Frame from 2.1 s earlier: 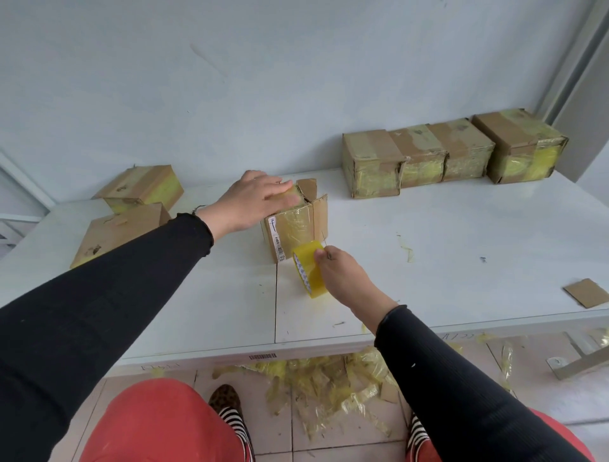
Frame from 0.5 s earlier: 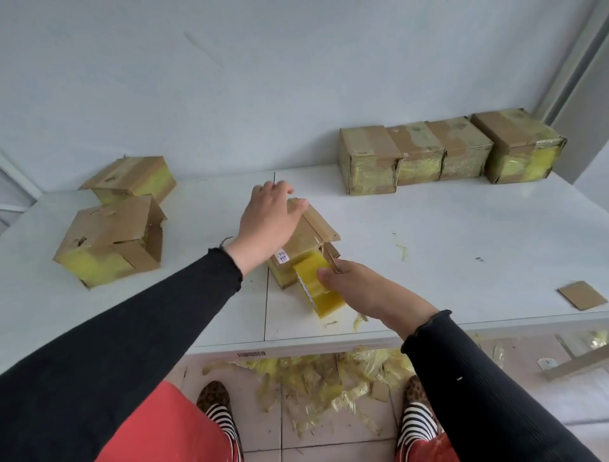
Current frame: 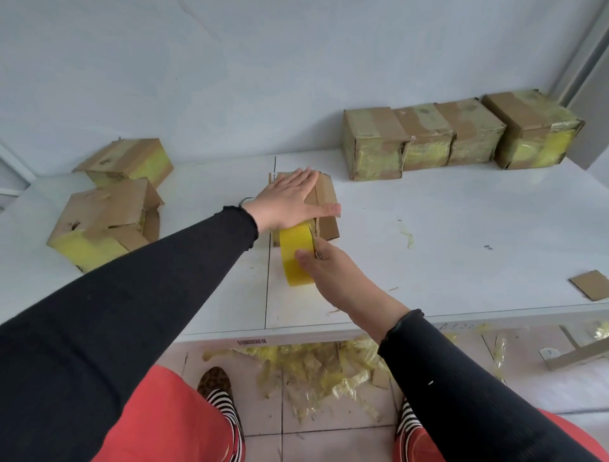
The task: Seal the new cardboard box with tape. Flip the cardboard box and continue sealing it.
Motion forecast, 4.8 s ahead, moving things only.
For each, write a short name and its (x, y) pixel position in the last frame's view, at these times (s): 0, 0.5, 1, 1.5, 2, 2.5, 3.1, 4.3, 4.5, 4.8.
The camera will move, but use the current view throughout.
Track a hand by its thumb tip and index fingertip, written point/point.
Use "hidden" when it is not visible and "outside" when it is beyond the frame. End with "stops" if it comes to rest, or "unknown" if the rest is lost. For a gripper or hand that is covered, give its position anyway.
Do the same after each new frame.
small cardboard box with barcode label: (306, 208) (295, 203) (295, 203) (295, 203) (295, 203) (295, 203) (295, 203) (293, 205) stops
roll of yellow tape: (298, 253) (293, 274) (295, 276) (294, 273) (284, 274) (283, 276) (328, 260) (387, 251) stops
cutter blade with taped handle: (313, 243) (315, 270) (319, 221) (312, 220) (314, 221) (319, 200) (342, 213) (418, 242) stops
left hand: (340, 208)/(314, 169) (304, 161)/(284, 142) (293, 239)/(305, 251) (290, 240)/(287, 248) (290, 237)/(288, 241) (297, 247)/(301, 248) (342, 259)/(336, 229) (289, 222)/(290, 194) (287, 229)/(290, 196) (291, 235)/(294, 197)
right hand: (298, 249)/(299, 263) (297, 247)/(295, 265) (302, 226)/(329, 229) (310, 227)/(326, 237) (325, 218)/(340, 227) (332, 206)/(318, 201) (352, 215)/(342, 224) (306, 220)/(303, 201) (306, 232)/(303, 202) (305, 228)/(304, 201)

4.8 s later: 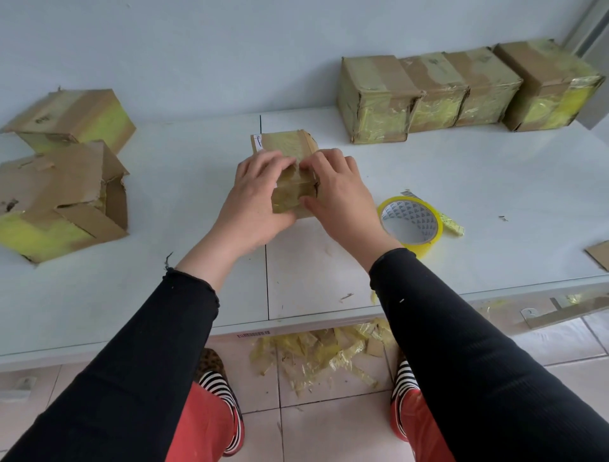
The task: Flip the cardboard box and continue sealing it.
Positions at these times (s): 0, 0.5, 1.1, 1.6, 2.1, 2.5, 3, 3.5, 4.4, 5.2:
small cardboard box with barcode label: (287, 174) (287, 174) (292, 205) (289, 204) (305, 213) (305, 215) (305, 216) (306, 216) (305, 205) (304, 200)
roll of yellow tape: (409, 226) (409, 226) (409, 226) (409, 226) (409, 226) (409, 226) (409, 226) (409, 226) (409, 226) (396, 228)
cutter blade with taped handle: (438, 214) (438, 214) (438, 214) (438, 214) (438, 214) (438, 214) (438, 214) (438, 214) (438, 214) (401, 172)
left hand: (291, 210)/(293, 165) (296, 208)/(291, 160) (279, 197)/(281, 164) (269, 186)/(282, 188) (272, 189)/(280, 162) (296, 190)/(282, 159) (292, 191)/(282, 158) (296, 190)/(286, 156) (307, 164)/(298, 139) (423, 205)/(397, 187)
right hand: (306, 201)/(305, 170) (308, 203)/(305, 171) (299, 187)/(296, 160) (307, 182)/(327, 172) (335, 184)/(331, 169) (323, 188)/(328, 162) (322, 200)/(327, 165) (320, 197)/(331, 162) (317, 183)/(339, 158) (407, 169)/(414, 185)

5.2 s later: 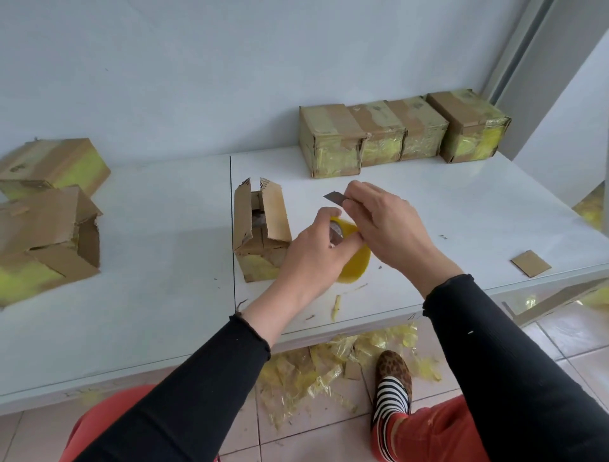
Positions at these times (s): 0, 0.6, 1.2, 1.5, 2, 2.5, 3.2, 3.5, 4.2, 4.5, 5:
small cardboard box with barcode label: (263, 233) (263, 233) (263, 233) (263, 233) (263, 233) (263, 233) (279, 235) (278, 236) (273, 236) (273, 237) (271, 232)
roll of yellow tape: (346, 251) (276, 239) (259, 226) (250, 227) (254, 280) (301, 280) (313, 267) (314, 268) (312, 270) (312, 272) (312, 278)
cutter blade with taped handle: (343, 203) (386, 166) (289, 227) (283, 256) (288, 267) (347, 272) (353, 263) (346, 259) (345, 261) (345, 265) (342, 280)
left hand: (365, 229)/(346, 215) (287, 196)/(293, 198) (250, 178)/(250, 187) (234, 181)/(239, 184) (200, 181)/(203, 185) (259, 159)/(260, 172) (248, 173)/(253, 183) (247, 175)/(253, 184) (257, 204)/(265, 199) (252, 200)/(267, 214) (251, 195)/(254, 208)
right hand: (349, 200)/(356, 213) (389, 165)/(384, 186) (263, 224)/(277, 237) (246, 267)/(255, 250) (256, 264)/(270, 303) (319, 244)/(292, 269) (324, 242)/(329, 261) (321, 243)/(328, 266) (316, 243)/(321, 266) (316, 245)/(316, 267) (318, 259)/(315, 283)

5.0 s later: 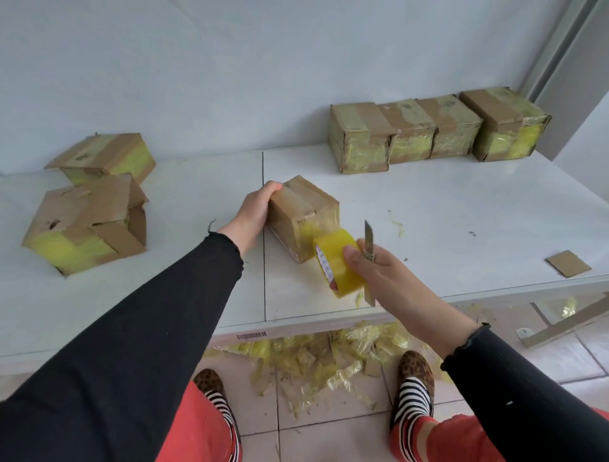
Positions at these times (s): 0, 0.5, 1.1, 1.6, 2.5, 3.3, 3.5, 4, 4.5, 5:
small cardboard box with barcode label: (302, 218) (290, 202) (282, 198) (286, 191) (292, 214) (291, 204) (288, 203) (292, 200) (295, 194) (298, 197)
roll of yellow tape: (339, 262) (312, 170) (303, 174) (318, 226) (296, 179) (315, 249) (315, 208) (291, 150) (314, 229) (305, 260)
cutter blade with taped handle: (369, 262) (350, 187) (343, 179) (347, 220) (332, 183) (335, 229) (361, 215) (332, 168) (346, 216) (330, 244)
left hand: (283, 185)/(285, 197) (251, 157)/(254, 153) (285, 204)/(269, 161) (284, 189)/(273, 157) (262, 188)/(287, 181) (292, 238)/(288, 177) (288, 198)/(291, 179) (272, 182)/(285, 162) (272, 173)/(289, 160) (304, 155)/(300, 155)
right hand: (346, 242)/(342, 266) (334, 164)/(321, 187) (326, 158)/(320, 180) (327, 202)/(334, 229) (314, 180)/(318, 203) (323, 230)/(336, 251) (340, 190)/(332, 222) (315, 166)/(308, 180) (333, 210)/(336, 237) (315, 238)/(320, 266)

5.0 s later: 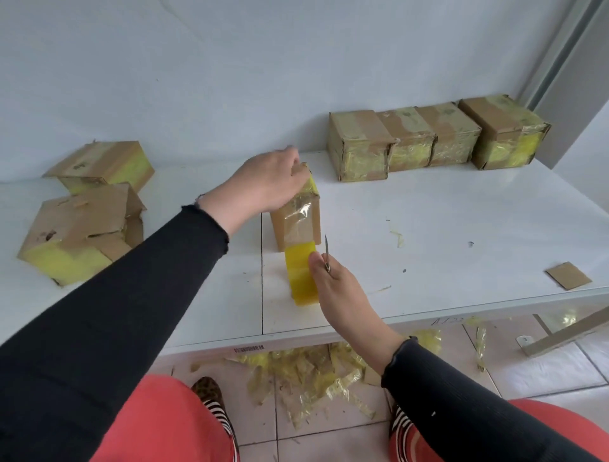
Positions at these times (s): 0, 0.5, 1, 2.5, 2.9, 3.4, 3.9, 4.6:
roll of yellow tape: (303, 273) (284, 274) (285, 275) (263, 279) (285, 267) (319, 264) (389, 250) (402, 252)
cutter blade with taped handle: (327, 257) (306, 269) (331, 248) (303, 204) (322, 195) (333, 216) (405, 216) (413, 230)
left hand: (302, 166)/(298, 165) (332, 188)/(314, 162) (282, 242)/(285, 251) (280, 245)/(278, 250) (293, 246)/(297, 243) (331, 244)/(335, 234) (382, 284)/(392, 261) (274, 177)/(267, 168)
right hand: (313, 251)/(318, 280) (295, 268)/(293, 279) (318, 237)/(320, 242) (316, 213)/(298, 193) (340, 198)/(319, 183) (339, 220)/(330, 219) (417, 215)/(410, 215) (299, 170)/(301, 167)

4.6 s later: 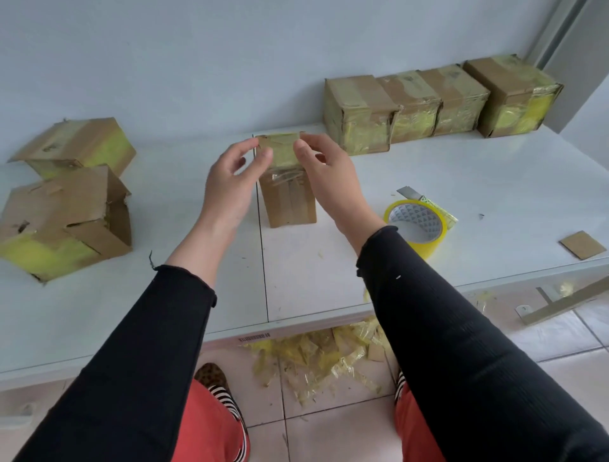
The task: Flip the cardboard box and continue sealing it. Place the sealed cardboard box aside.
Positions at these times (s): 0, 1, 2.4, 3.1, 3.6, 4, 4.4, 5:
small cardboard box with barcode label: (285, 179) (285, 179) (297, 187) (304, 227) (307, 228) (307, 227) (334, 172) (538, 131)
left hand: (271, 151)/(263, 142) (287, 175)/(262, 142) (275, 163)/(304, 174) (260, 192)/(252, 194) (279, 184)/(284, 198) (255, 181)/(254, 189) (316, 185)/(303, 160) (527, 143)/(507, 137)
right hand: (299, 142)/(301, 139) (280, 190)/(302, 140) (316, 161)/(304, 183) (331, 218)/(325, 208) (334, 217)/(315, 209) (340, 207)/(335, 210) (370, 194)/(360, 184) (574, 133)/(575, 138)

